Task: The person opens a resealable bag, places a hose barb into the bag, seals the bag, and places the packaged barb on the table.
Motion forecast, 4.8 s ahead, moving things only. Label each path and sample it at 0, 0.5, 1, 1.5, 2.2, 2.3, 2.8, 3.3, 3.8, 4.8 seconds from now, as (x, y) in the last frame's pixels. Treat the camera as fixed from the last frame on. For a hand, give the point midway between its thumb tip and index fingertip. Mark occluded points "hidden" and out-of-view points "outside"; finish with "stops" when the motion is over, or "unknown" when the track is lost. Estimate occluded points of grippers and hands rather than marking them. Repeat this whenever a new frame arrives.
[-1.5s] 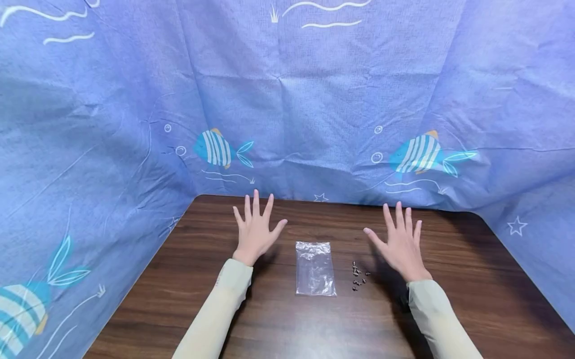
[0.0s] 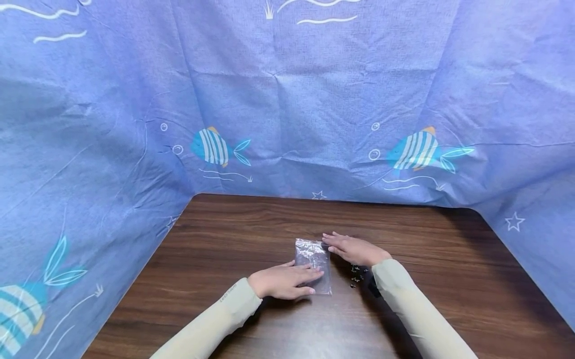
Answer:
clear resealable plastic bag: (314, 265) (312, 264) (309, 257) (308, 256) (304, 253) stops
right hand: (326, 246) (325, 252) (329, 256) (333, 259) (332, 267) (331, 269) (324, 276) (324, 276) (327, 266) (331, 251)

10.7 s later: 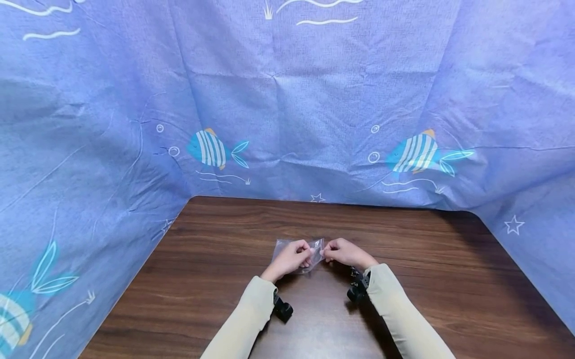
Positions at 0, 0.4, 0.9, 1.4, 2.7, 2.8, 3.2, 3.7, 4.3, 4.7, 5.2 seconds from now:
right hand: (325, 259) (327, 259) (332, 261) stops

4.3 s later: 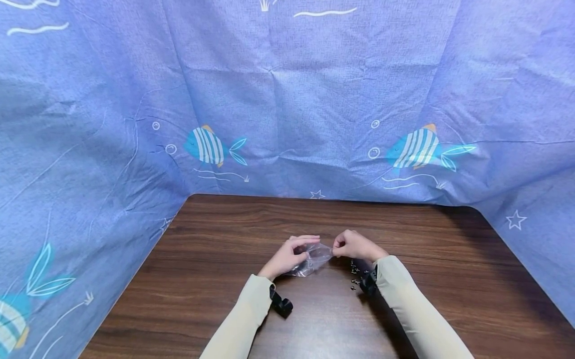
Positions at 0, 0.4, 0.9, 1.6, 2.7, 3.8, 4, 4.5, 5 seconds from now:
small metal hose barb: hidden hidden hidden (352, 263) (352, 263) (348, 251) (346, 250) (336, 246) (326, 246)
right hand: (337, 257) (336, 258) (334, 259) (339, 255) (353, 264) (352, 254) (350, 251) (337, 249) (328, 248)

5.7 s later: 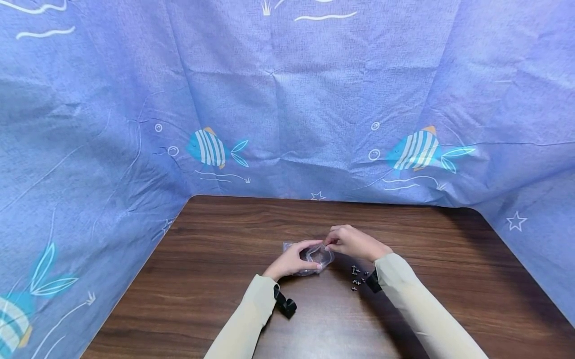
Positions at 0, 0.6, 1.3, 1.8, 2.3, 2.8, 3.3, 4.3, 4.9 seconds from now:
small metal hose barb: (325, 247) (316, 258) stops
small metal hose barb: (354, 267) (354, 267) (354, 267) (354, 265) (354, 264) (354, 265) (352, 263) (345, 253) (337, 248)
right hand: (327, 249) (336, 253) (352, 263) (353, 267) (353, 265) (354, 265) (354, 265) (348, 255) (338, 251)

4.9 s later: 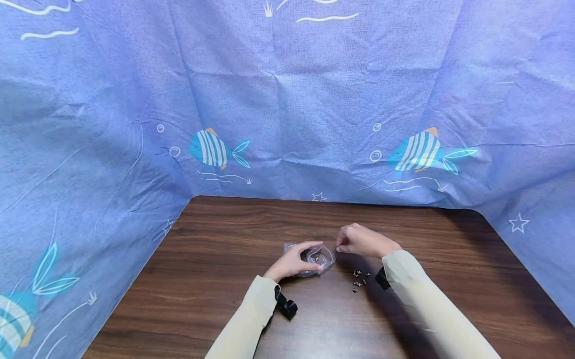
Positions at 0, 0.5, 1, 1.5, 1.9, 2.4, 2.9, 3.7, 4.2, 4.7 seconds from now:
right hand: (340, 252) (334, 252) (331, 253) (331, 253) (333, 255) (344, 260) (356, 266) (369, 278) stops

